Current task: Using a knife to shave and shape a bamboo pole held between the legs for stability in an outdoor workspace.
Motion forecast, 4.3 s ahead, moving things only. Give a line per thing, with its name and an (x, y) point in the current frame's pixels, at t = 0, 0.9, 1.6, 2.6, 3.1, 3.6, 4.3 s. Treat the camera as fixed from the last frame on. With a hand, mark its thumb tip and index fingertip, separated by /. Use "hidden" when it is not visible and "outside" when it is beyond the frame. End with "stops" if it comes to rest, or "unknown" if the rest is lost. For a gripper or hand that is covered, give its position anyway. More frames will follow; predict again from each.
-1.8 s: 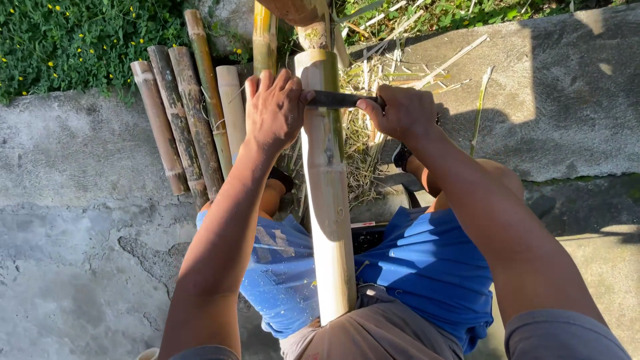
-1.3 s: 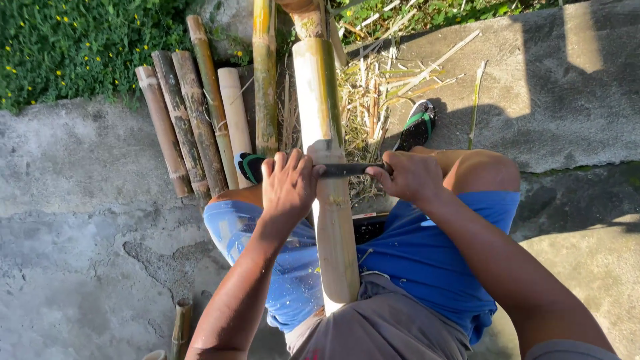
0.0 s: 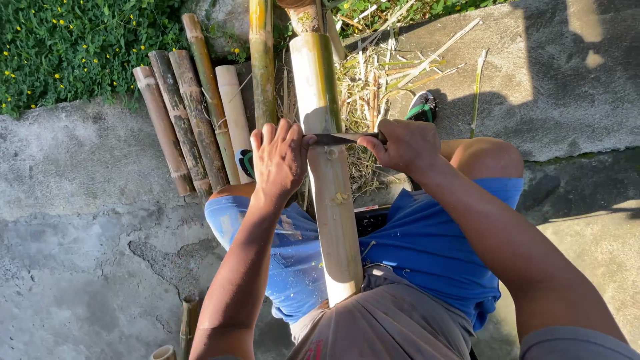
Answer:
large knife: (335, 139) (336, 151) (333, 95) (333, 80) (328, 59) (342, 164) (322, 40)
left hand: (313, 136)/(301, 137) (315, 148)/(305, 149) (310, 91)/(297, 95) (316, 76)/(298, 78) (309, 50)/(291, 49) (323, 163)/(309, 163) (305, 32)/(286, 33)
right hand: (360, 141)/(389, 141) (363, 150)/(390, 149) (360, 94)/(390, 94) (361, 85)/(387, 89) (352, 66)/(377, 69) (364, 168)/(387, 166) (351, 46)/(376, 48)

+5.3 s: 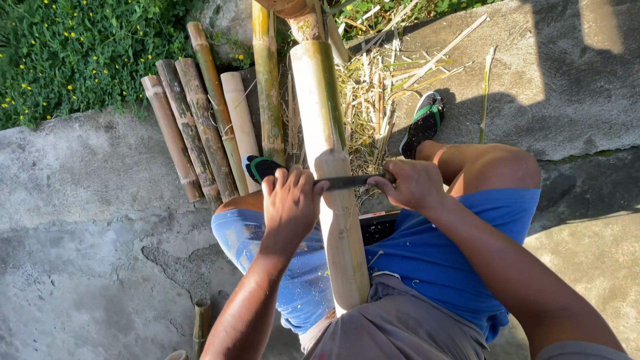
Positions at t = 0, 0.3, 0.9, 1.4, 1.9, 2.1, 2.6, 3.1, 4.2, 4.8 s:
large knife: (345, 182) (333, 96) (331, 62) (340, 83) (358, 202) (378, 132) (411, 101) (398, 91) (348, 69) (372, 189)
thick, partly shaved bamboo pole: (332, 178) (332, 178) (332, 178) (332, 178) (332, 178) (332, 178) (357, 193) (362, 193) (359, 181) (359, 181)
left hand: (326, 183)/(312, 183) (317, 92)/(298, 98) (312, 54)/(293, 54) (328, 78)/(306, 87) (343, 213)/(325, 213) (360, 220)/(324, 203) (369, 216)/(367, 193) (370, 205)/(338, 181) (319, 65)/(311, 66) (340, 185)/(332, 180)
right hand: (368, 184)/(392, 179) (358, 101)/(381, 105) (352, 67)/(376, 69) (366, 85)/(380, 92) (380, 207)/(398, 200) (401, 161)/(414, 172) (434, 137)/(443, 151) (433, 117)/(453, 135) (377, 69)/(418, 61) (395, 193)/(428, 182)

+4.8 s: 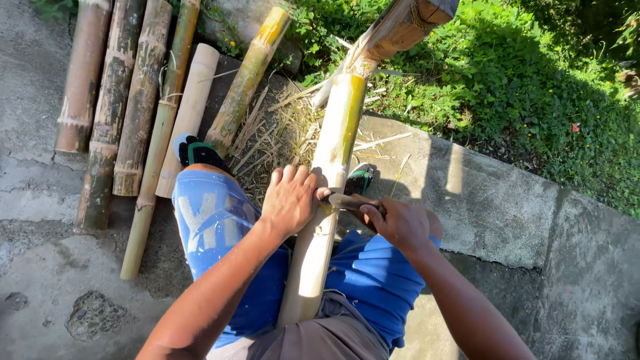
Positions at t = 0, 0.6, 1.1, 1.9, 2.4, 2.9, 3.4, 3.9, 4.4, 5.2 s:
large knife: (345, 201) (343, 158) (351, 151) (360, 87) (360, 98) (345, 175) (354, 103) (351, 117) (344, 146) (331, 150)
left hand: (329, 186)/(311, 180) (325, 154)/(309, 131) (349, 195)/(337, 149) (349, 68)/(332, 64) (350, 79)/(329, 75) (326, 162)/(311, 159) (331, 90)/(322, 82) (332, 102)/(318, 94) (324, 134)/(313, 126) (320, 140)/(303, 126)
right hand: (363, 210)/(380, 212) (370, 175)/(385, 182) (374, 173)/(379, 195) (380, 96)/(403, 114) (375, 109)/(399, 123) (363, 183)/(389, 190) (371, 115)/(394, 125) (368, 124)/(391, 136) (363, 155)/(384, 165) (349, 161)/(363, 170)

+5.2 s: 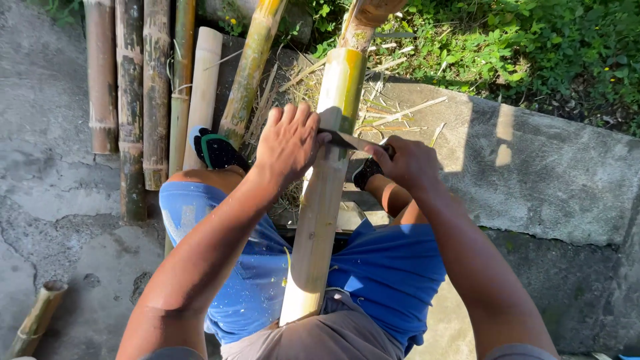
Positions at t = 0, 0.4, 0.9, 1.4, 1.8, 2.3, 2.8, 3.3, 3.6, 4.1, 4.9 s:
large knife: (345, 140) (360, 64) (358, 101) (338, 162) (360, 80) (361, 73) (359, 90) (344, 154) (352, 127) (362, 85) (343, 169)
left hand: (327, 134)/(309, 120) (343, 49)/(325, 40) (338, 87)/(323, 75) (322, 151)/(309, 142) (344, 67)/(327, 55) (344, 56)/(328, 50) (344, 71)/(326, 64) (327, 146)/(311, 137) (335, 114)/(317, 106) (349, 66)/(330, 55) (331, 160)/(315, 150)
right hand: (367, 150)/(387, 155) (378, 75)/(401, 86) (371, 111)/(392, 122) (357, 167)/(375, 175) (378, 91)/(401, 102) (377, 84)/(401, 100) (375, 103)/(396, 116) (364, 163)/(385, 172) (369, 133)/(380, 144) (379, 98)/(395, 108) (361, 176)/(376, 180)

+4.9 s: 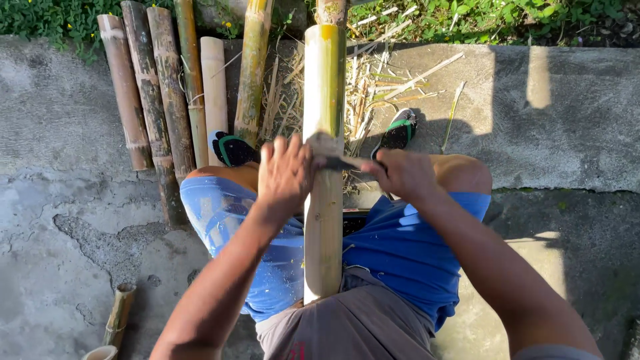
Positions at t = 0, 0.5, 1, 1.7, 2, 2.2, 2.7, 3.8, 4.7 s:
large knife: (340, 164) (338, 183) (315, 184) (340, 132) (333, 158) (334, 159) (415, 96) (411, 135) (398, 84)
thick, partly shaved bamboo pole: (323, 165) (323, 165) (321, 169) (321, 170) (322, 172) (323, 171) (324, 175) (325, 184) (329, 174)
left hand: (322, 159)/(306, 151) (319, 182)/(310, 175) (344, 228)/(302, 195) (342, 231)/(305, 196) (344, 231)/(305, 196) (344, 231)/(305, 194) (343, 231)/(309, 197) (339, 200)/(332, 170) (319, 149)/(291, 124)
right hand: (362, 168)/(382, 168) (358, 198)/(367, 190) (336, 197)/(361, 187) (356, 153)/(373, 156) (353, 171)/(381, 169) (356, 171)/(378, 169) (423, 126)/(415, 145) (406, 156)/(397, 165) (431, 109)/(418, 130)

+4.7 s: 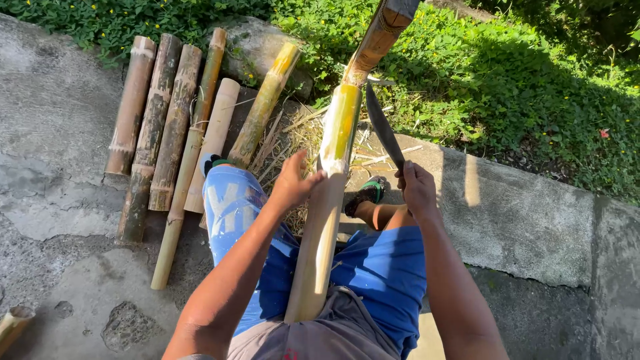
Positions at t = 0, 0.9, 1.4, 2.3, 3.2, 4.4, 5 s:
large knife: (389, 140) (364, 100) (365, 99) (365, 101) (351, 179) (359, 104) (347, 189)
left hand: (323, 173)/(303, 150) (350, 86)/(338, 84) (352, 83)/(338, 85) (350, 88)/(337, 88) (328, 176)/(322, 171) (343, 93)/(331, 94) (325, 181)/(317, 176)
right hand: (410, 161)/(398, 176) (377, 107)/(398, 122) (378, 102)/(402, 116) (376, 104)/(403, 114) (364, 184)/(392, 191) (372, 107)/(401, 114) (362, 187)/(391, 194)

